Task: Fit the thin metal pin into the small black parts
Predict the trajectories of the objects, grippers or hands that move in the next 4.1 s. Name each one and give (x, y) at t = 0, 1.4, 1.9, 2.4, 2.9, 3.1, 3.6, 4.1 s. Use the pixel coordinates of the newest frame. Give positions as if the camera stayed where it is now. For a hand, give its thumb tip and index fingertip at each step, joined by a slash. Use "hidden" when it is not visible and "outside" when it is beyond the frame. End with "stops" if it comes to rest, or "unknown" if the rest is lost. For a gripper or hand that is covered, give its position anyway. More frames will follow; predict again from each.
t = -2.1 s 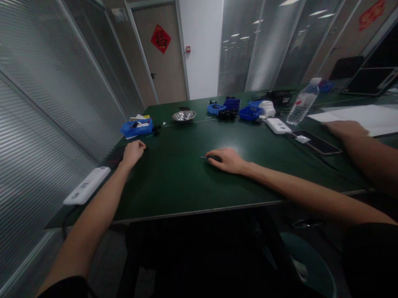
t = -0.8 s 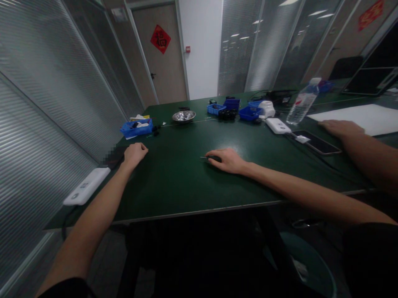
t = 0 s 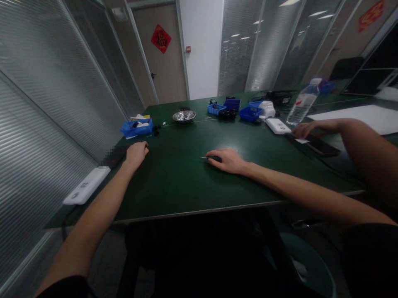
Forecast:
small black plastic part: (147, 147) (172, 149) (190, 163) stops
left hand: (147, 149)/(148, 147) (171, 151)/(173, 148) (188, 162)/(190, 164) (187, 165)/(188, 163) stops

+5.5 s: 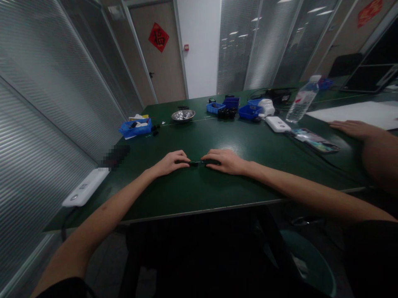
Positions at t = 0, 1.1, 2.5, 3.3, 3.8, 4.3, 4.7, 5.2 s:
thin metal pin with black end piece: (210, 162) (209, 162) (212, 162) (216, 155) stops
small black plastic part: (193, 164) (194, 164) (191, 165) (194, 166) (167, 148) (139, 145) stops
left hand: (188, 166)/(192, 164) (189, 166)/(192, 164) (195, 171)/(200, 163) (197, 170)/(199, 165) (169, 151)/(169, 148) (141, 147)/(141, 145) stops
right hand: (209, 167)/(202, 160) (209, 167)/(201, 161) (211, 165)/(204, 162) (217, 157)/(214, 156) stops

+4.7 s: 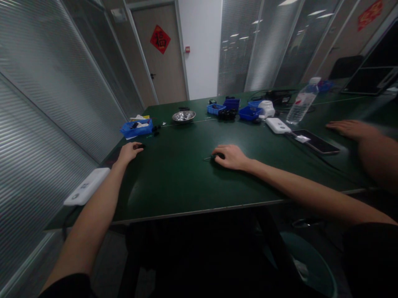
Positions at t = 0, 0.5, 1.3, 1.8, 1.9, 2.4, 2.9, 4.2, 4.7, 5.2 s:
thin metal pin with black end piece: (217, 156) (216, 156) (216, 156) (215, 157) (214, 157) (215, 157) (215, 157) (209, 162) stops
small black plastic part: (141, 146) (141, 145) (141, 145) (141, 146) (142, 146) (143, 146) hidden (191, 165) stops
left hand: (142, 149)/(141, 145) (142, 148)/(142, 146) (141, 145)/(142, 145) (141, 146)/(142, 146) (141, 146)/(141, 146) (141, 145)/(141, 146) (143, 147)/(142, 149) (189, 168)/(193, 164) (190, 169)/(194, 166) (192, 169)/(198, 162)
right hand: (216, 158)/(213, 156) (216, 157)/(213, 156) (216, 158)/(213, 156) (215, 157)/(211, 156) (215, 157)/(212, 156) (215, 157)/(212, 156) (215, 157)/(212, 157) (210, 166)/(204, 162) (209, 167)/(202, 162) (208, 167)/(200, 160)

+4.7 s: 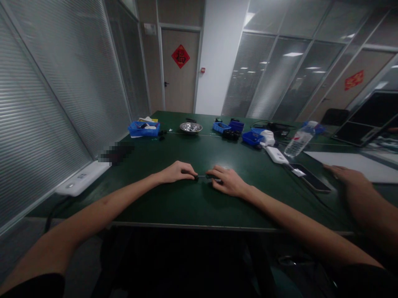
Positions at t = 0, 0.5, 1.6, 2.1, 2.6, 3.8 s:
small black plastic part: (195, 177) (194, 176) (175, 156) (150, 148) (153, 148) (194, 175)
left hand: (194, 180)/(198, 178) (195, 180)/(202, 174) (180, 162)/(184, 158) (151, 149)/(152, 148) (155, 150)/(158, 148) (194, 177)/(197, 175)
right hand: (213, 182)/(206, 175) (211, 181)/(204, 173) (216, 173)/(213, 169) (216, 173)/(213, 170) (216, 173)/(213, 170) (213, 181)/(205, 174)

